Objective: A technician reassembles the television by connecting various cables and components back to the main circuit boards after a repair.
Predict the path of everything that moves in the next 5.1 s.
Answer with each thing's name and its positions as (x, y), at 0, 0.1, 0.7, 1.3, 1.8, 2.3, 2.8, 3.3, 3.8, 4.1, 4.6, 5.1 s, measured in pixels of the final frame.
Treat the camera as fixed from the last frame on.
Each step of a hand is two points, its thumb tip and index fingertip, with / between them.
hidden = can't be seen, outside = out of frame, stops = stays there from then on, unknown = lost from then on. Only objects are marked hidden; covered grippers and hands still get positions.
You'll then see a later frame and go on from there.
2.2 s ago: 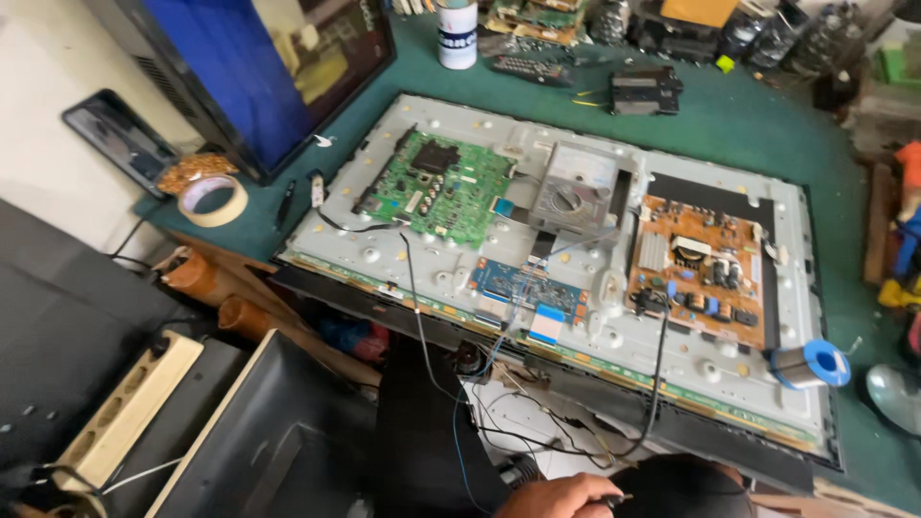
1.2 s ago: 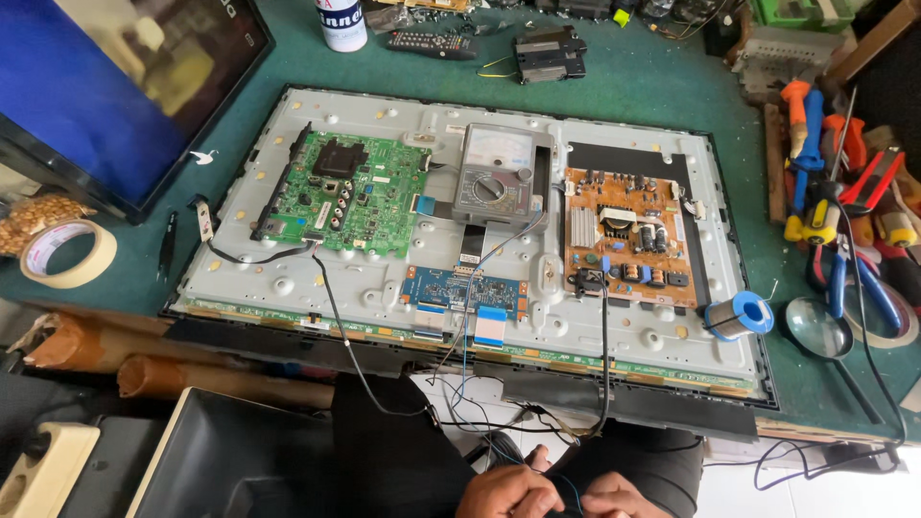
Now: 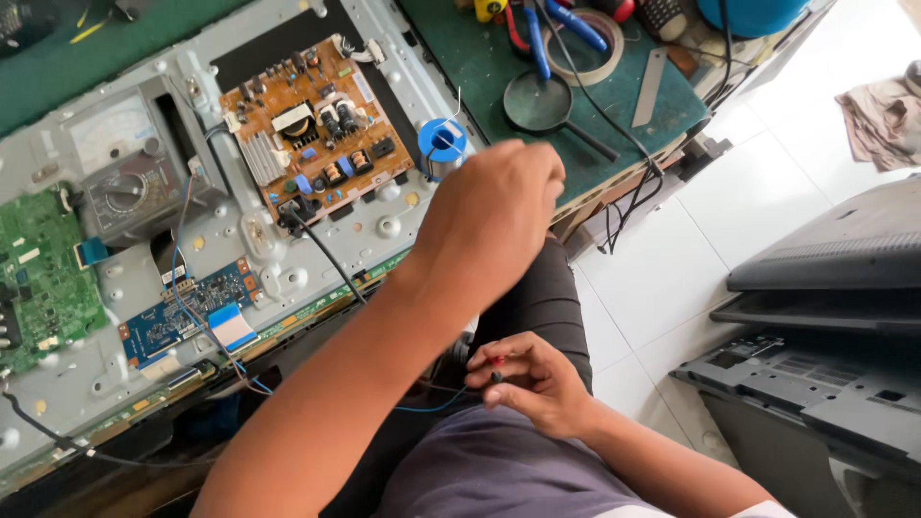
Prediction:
red and black multimeter probes: (497, 367) (495, 369) (491, 377) (460, 380) (372, 393) (366, 390) (355, 390) (357, 388) (356, 391) (357, 390) (366, 389) (356, 392)
tiny electronic component: hidden hidden hidden hidden (361, 427) (349, 427) (339, 425) (347, 419) stops
left hand: (551, 189)/(547, 202) (512, 160)/(523, 173) (533, 156)/(546, 162) (386, 387)/(394, 396) (352, 436)/(373, 435) (343, 436)/(351, 434) (333, 438)/(342, 433) (338, 432)/(353, 422) (342, 434)/(353, 424) (340, 430)/(353, 431) (334, 429)/(356, 435) (341, 431)/(352, 426)
right hand: (493, 403)/(493, 365) (492, 404)/(491, 367) (494, 414)/(486, 373) (470, 436)/(451, 360) (372, 434)/(356, 402) (361, 426)/(341, 408) (352, 426)/(332, 410) (356, 423)/(336, 409) (353, 425)/(336, 413) (348, 435)/(337, 412) (354, 428)/(346, 403) (348, 426)/(330, 412)

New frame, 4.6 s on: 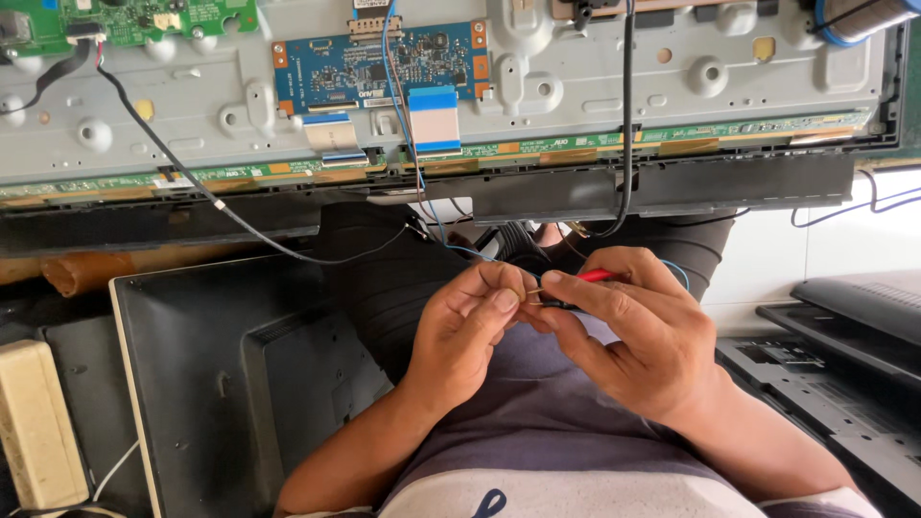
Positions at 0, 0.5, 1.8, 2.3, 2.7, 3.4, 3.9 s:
left hand: (511, 300)/(521, 314) (517, 306)/(527, 304) (524, 305)/(530, 305) (526, 306)/(530, 303) (526, 307)/(535, 304) (233, 343)/(265, 340) outside
right hand: (547, 314)/(558, 285) (554, 313)/(552, 292) (569, 315)/(568, 291) (570, 319)/(569, 292) (563, 316)/(561, 297) (560, 324)/(559, 318) (543, 289)/(528, 272)

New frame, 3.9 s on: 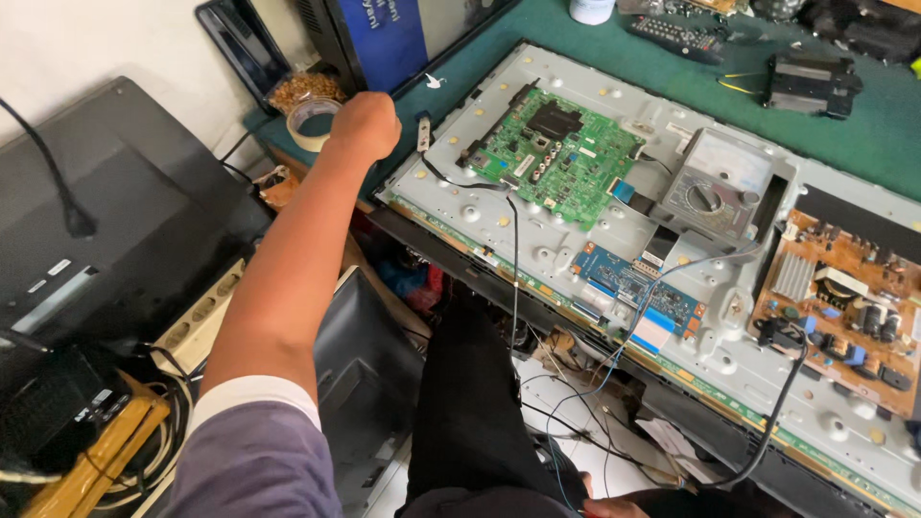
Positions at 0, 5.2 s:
left hand: (391, 127)/(383, 138) (417, 70)/(413, 86)

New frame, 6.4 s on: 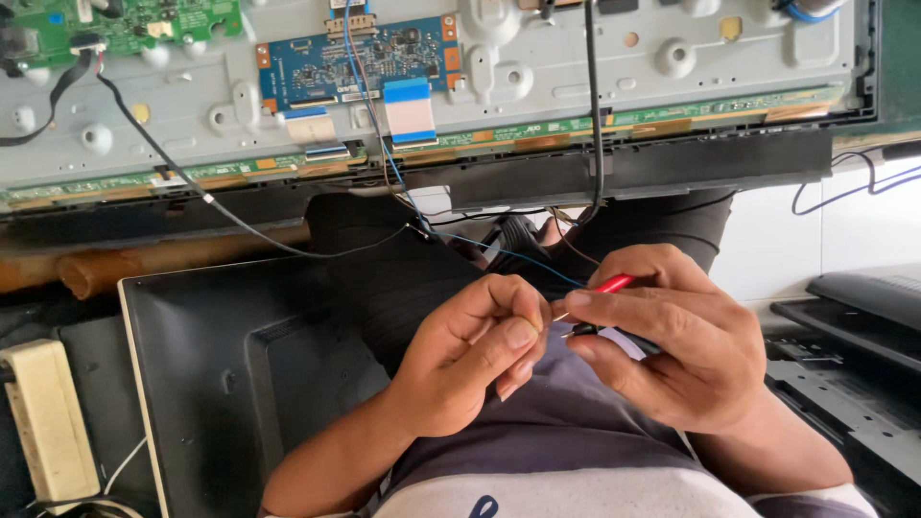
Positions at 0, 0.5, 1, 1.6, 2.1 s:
left hand: (527, 335)/(532, 340) (540, 336)/(550, 343) (540, 328)/(543, 336) stops
right hand: (578, 349)/(584, 302) (581, 349)/(581, 310) (578, 335)/(573, 304) (575, 330)/(574, 301) (572, 327)/(572, 302)

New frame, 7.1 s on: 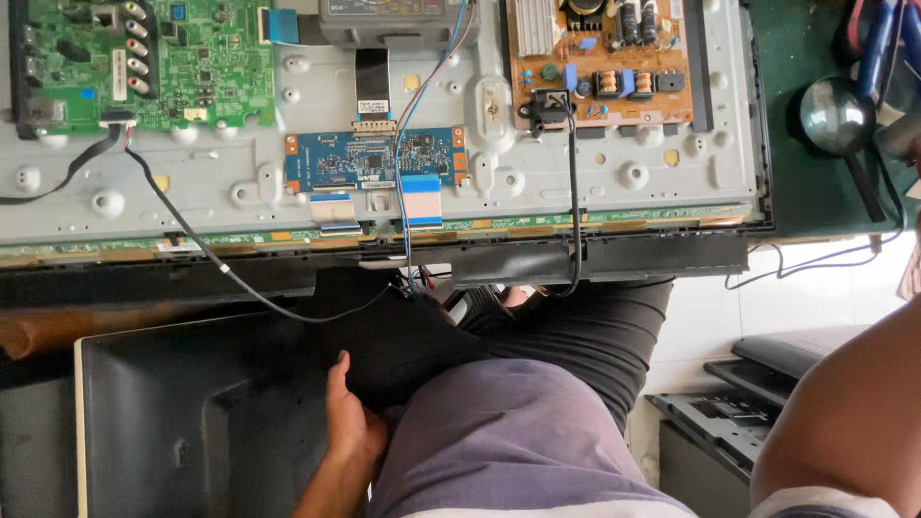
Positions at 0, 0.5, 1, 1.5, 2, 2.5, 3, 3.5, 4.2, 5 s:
left hand: (349, 361)/(370, 350) (342, 370)/(354, 355) (371, 359)/(378, 354) (379, 376)/(381, 366) (389, 355)/(393, 351) (406, 345)/(409, 342) (408, 343)/(410, 342) (406, 337)/(415, 343) (410, 342)/(417, 348) (393, 353)/(396, 357)

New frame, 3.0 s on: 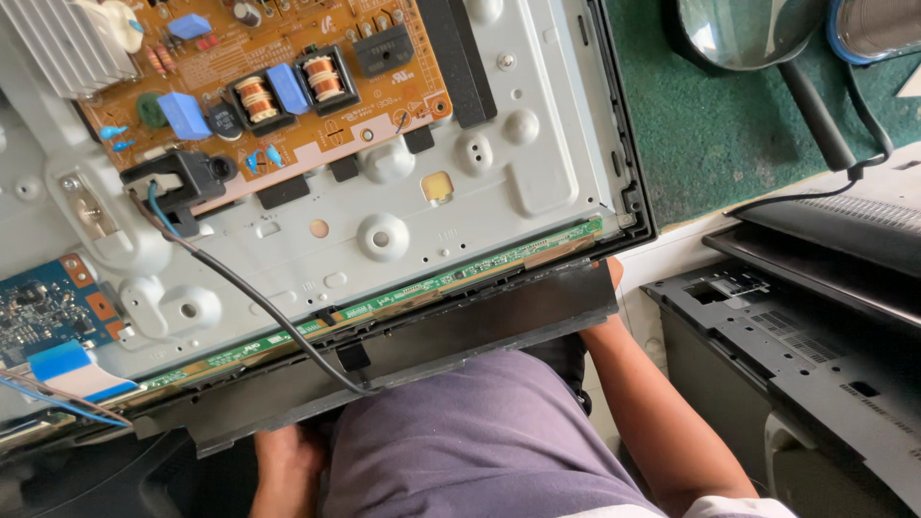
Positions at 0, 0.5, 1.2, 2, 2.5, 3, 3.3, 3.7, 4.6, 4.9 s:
left hand: (297, 381)/(307, 373) (291, 378)/(312, 373) (301, 378)/(319, 374) (293, 388)/(304, 386) (295, 394)/(293, 390) (294, 398)/(298, 403) (296, 395)/(296, 392) (288, 396)/(300, 406) (292, 389)/(305, 386) (287, 391)/(300, 385)
right hand: (557, 265)/(569, 273) (560, 267)/(586, 279) (564, 267)/(584, 280) (578, 264)/(594, 275) (550, 255)/(552, 238) (562, 259)/(561, 243) (560, 258)/(560, 243) (575, 250)/(584, 242) (571, 271)/(594, 282) (581, 277)/(595, 288)

